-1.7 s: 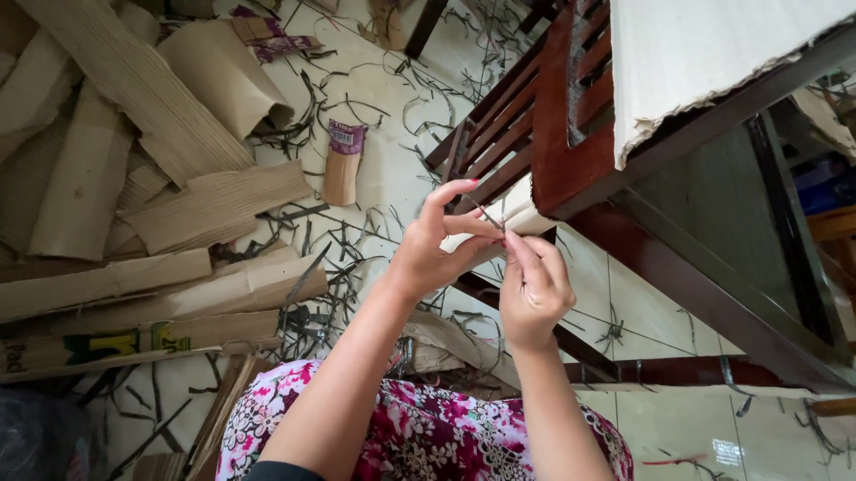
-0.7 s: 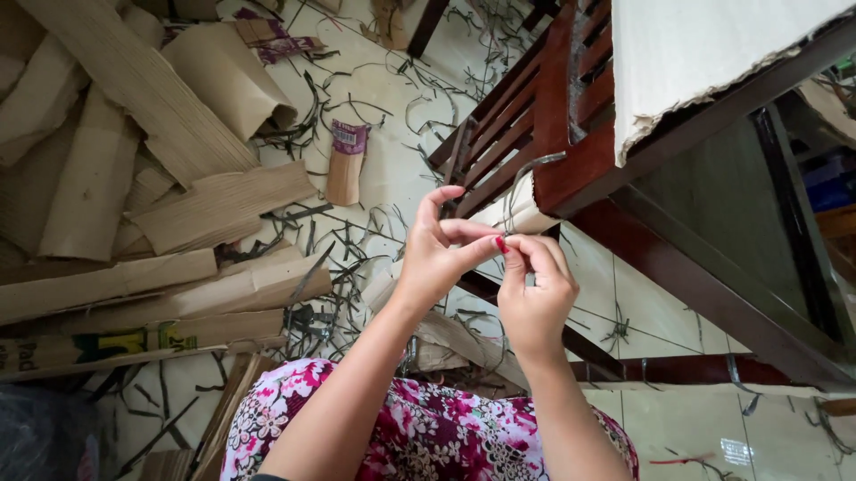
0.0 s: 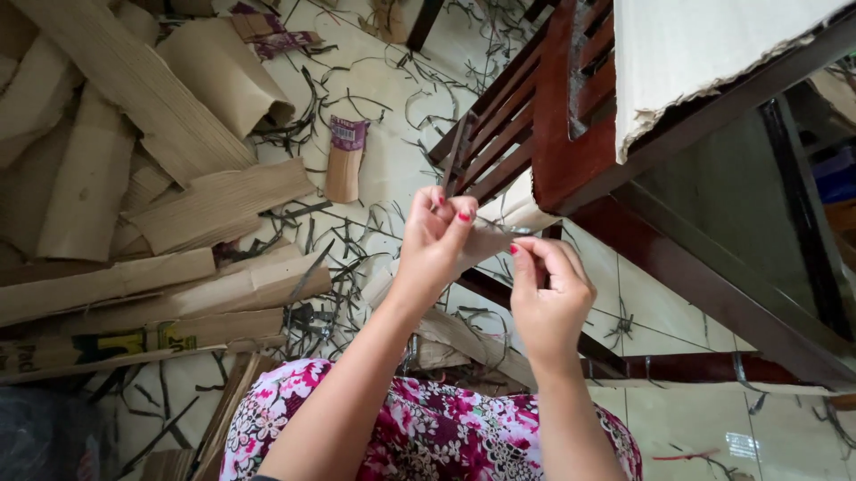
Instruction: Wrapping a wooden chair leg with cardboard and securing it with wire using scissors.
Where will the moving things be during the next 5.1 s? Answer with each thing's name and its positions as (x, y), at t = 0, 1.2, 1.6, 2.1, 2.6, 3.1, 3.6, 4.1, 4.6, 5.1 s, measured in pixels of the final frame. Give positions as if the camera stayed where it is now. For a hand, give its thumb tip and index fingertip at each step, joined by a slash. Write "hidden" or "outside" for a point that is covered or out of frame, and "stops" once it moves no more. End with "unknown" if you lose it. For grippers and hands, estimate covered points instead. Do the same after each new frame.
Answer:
black-handled scissors: hidden hidden hidden hidden hidden hidden (449, 366) (489, 355) (556, 343) (517, 328)
left hand: (470, 209)/(446, 200) (487, 190)/(489, 200) (480, 186)/(475, 186) (482, 263)/(488, 264) (466, 274)/(472, 278) (468, 276)/(473, 283) (468, 275)/(469, 281) (465, 280)/(466, 279) (467, 239)/(492, 244) (482, 256)/(485, 255)
right hand: (516, 244)/(514, 243) (527, 259)/(526, 261) (512, 274)/(513, 276) (474, 323)/(476, 317) (427, 367)/(431, 338) (471, 352)/(450, 327) (463, 374)/(458, 342) (506, 385)/(525, 378) (549, 413)/(534, 402) (542, 373)/(514, 371)

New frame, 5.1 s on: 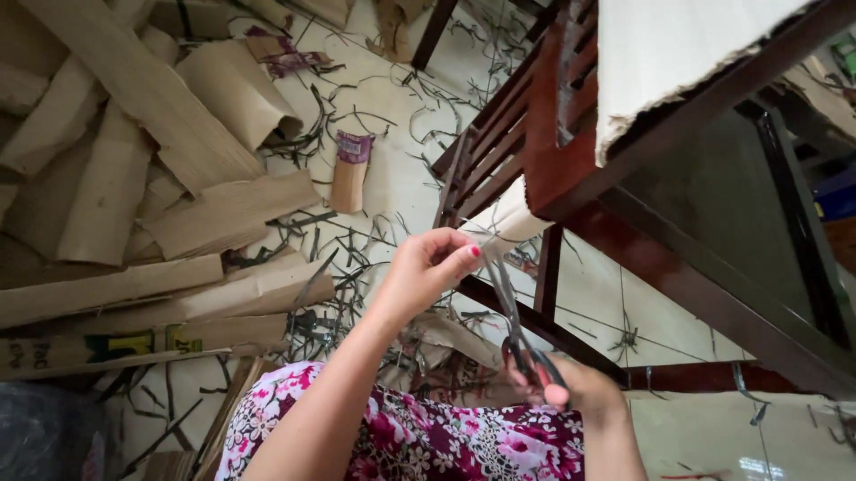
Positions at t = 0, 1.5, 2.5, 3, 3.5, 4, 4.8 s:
black-handled scissors: (515, 330) (510, 344) (485, 337) (493, 389) hidden hidden hidden
gray plastic tie strip: hidden hidden hidden hidden hidden (447, 320) (431, 312)
red plastic tie strip: hidden (382, 312) (382, 312) (382, 312) (407, 313) (452, 310) (415, 320)
left hand: (478, 255)/(481, 255) (496, 224)/(493, 223) (442, 217)/(447, 217) (407, 201)/(428, 213) (418, 276)/(408, 268) (433, 313)/(441, 306) (410, 317)/(428, 306)
right hand: (539, 374)/(513, 373) (574, 412)/(520, 420) (501, 387)/(504, 397) (508, 400)/(498, 391) (396, 334)/(403, 322) (459, 330)/(455, 330) (429, 331)/(428, 324)

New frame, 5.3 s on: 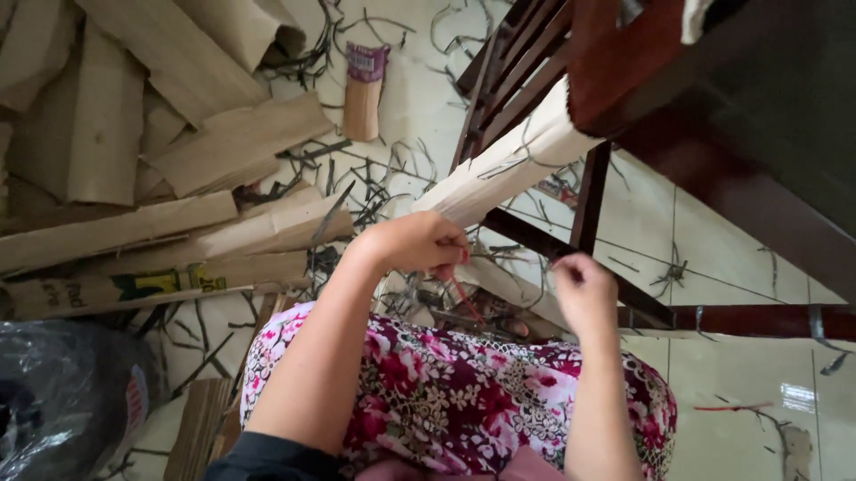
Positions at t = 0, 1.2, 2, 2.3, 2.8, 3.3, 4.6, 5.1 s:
gray plastic tie strip: (511, 258) (520, 247) (548, 194) (512, 188) (475, 198) (469, 198) (461, 205) (453, 211)
left hand: (455, 258)/(459, 266) (532, 242)/(529, 248) (450, 153)/(455, 151) (457, 156)/(471, 153) (460, 134)/(500, 133) (483, 161)/(487, 169) (436, 184)/(433, 149) (447, 186)/(455, 176)
right hand: (555, 271)/(554, 269) (520, 293)/(518, 286) (631, 241)/(634, 238) (555, 203)/(559, 191) (595, 181)/(504, 169) (588, 180)/(494, 182) (511, 219)/(507, 209) (506, 202)/(493, 200)

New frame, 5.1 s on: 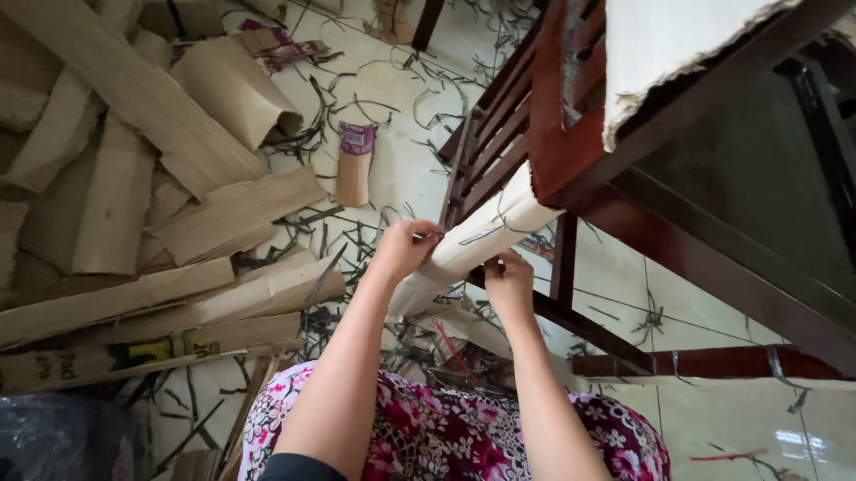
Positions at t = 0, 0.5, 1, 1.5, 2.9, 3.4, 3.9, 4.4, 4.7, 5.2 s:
gray plastic tie strip: (444, 265) (449, 265) (456, 266) (479, 271) (465, 268) (461, 266) (454, 264) (457, 266) (462, 261) (462, 255)
left hand: (438, 242)/(444, 233) (411, 298)/(416, 300) (468, 299)/(462, 294) (486, 279)/(477, 276) (461, 249)/(455, 249) (471, 290)/(468, 280) (437, 249)/(428, 246) (426, 230)/(413, 231) (422, 221)/(403, 233) (397, 241)/(394, 235)
right hand: (492, 255)/(481, 253) (494, 278)/(497, 267) (471, 299)/(466, 283) (490, 286)/(486, 280) (469, 274)/(464, 277) (465, 284)/(460, 281) (464, 282)/(460, 276) (456, 297)/(455, 307) (483, 279)/(483, 287) (473, 259)/(477, 271)

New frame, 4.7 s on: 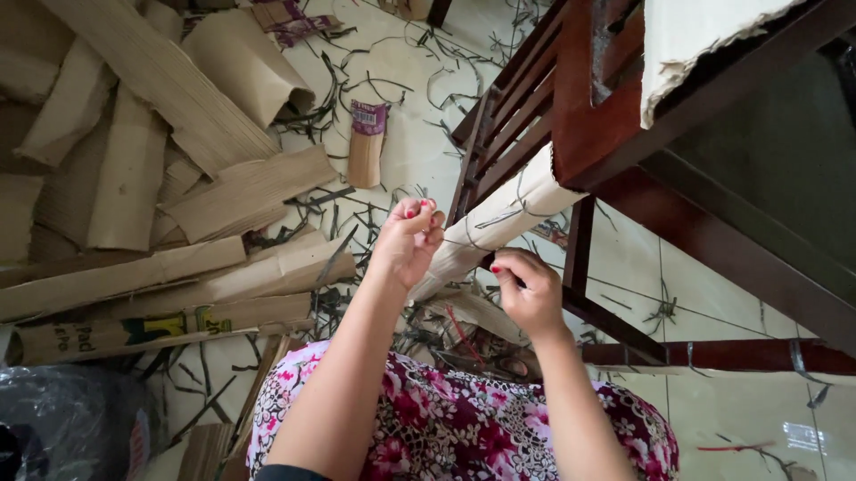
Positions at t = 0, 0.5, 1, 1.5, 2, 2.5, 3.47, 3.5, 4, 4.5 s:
gray plastic tie strip: (469, 243) (470, 237) (471, 240) (479, 257) (491, 246) (480, 245) (479, 248) (480, 248) (483, 254) (475, 251)
left hand: (429, 201)/(409, 212) (403, 221)/(401, 215) (466, 242)/(468, 237) (473, 250)/(481, 250) (483, 258)/(482, 250) (470, 245)/(471, 241) (466, 247)/(474, 241) (465, 249)/(475, 242) (459, 250)/(470, 249) (463, 242)/(471, 241)
right hand: (490, 262)/(490, 270) (480, 242)/(484, 253) (474, 244)/(479, 255) (490, 266)/(488, 274) (505, 252)/(520, 225) (482, 248)/(485, 244) (491, 252)/(489, 251) (492, 250)/(490, 249) (474, 272)/(481, 269) (469, 275)/(468, 288)

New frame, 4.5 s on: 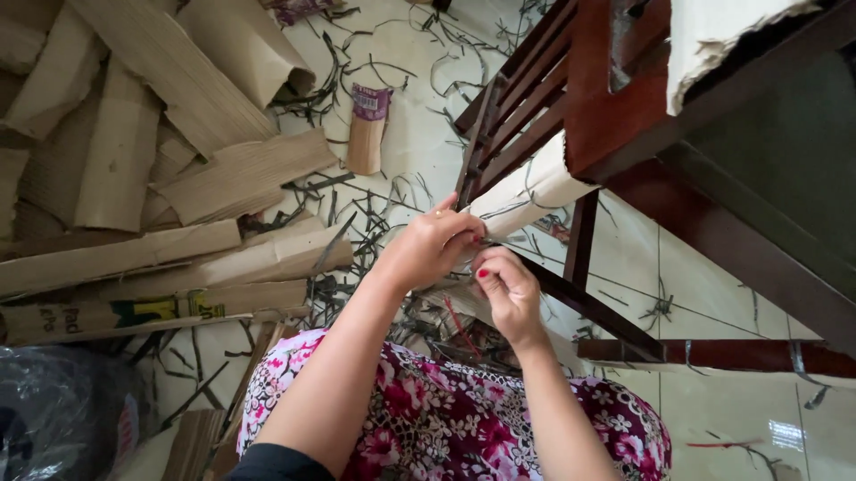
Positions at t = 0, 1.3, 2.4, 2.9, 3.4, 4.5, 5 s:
gray plastic tie strip: (481, 244) (479, 240) (472, 236) (476, 233) (474, 232) stops
red plastic tie strip: (455, 317) (455, 317) (455, 317) (455, 317) (455, 317) (462, 282) (466, 302)
left hand: (470, 235)/(478, 235) (475, 241)/(470, 241) (469, 257)/(477, 219) (479, 245)/(454, 214) (470, 241)/(442, 213) (468, 252)/(469, 260) (462, 265)/(466, 266)
right hand: (475, 269)/(472, 282) (478, 243)/(491, 246) (480, 242)/(471, 244) (486, 241)/(481, 244) (478, 246)/(476, 250) (462, 296)/(461, 290) (508, 308)/(502, 314)

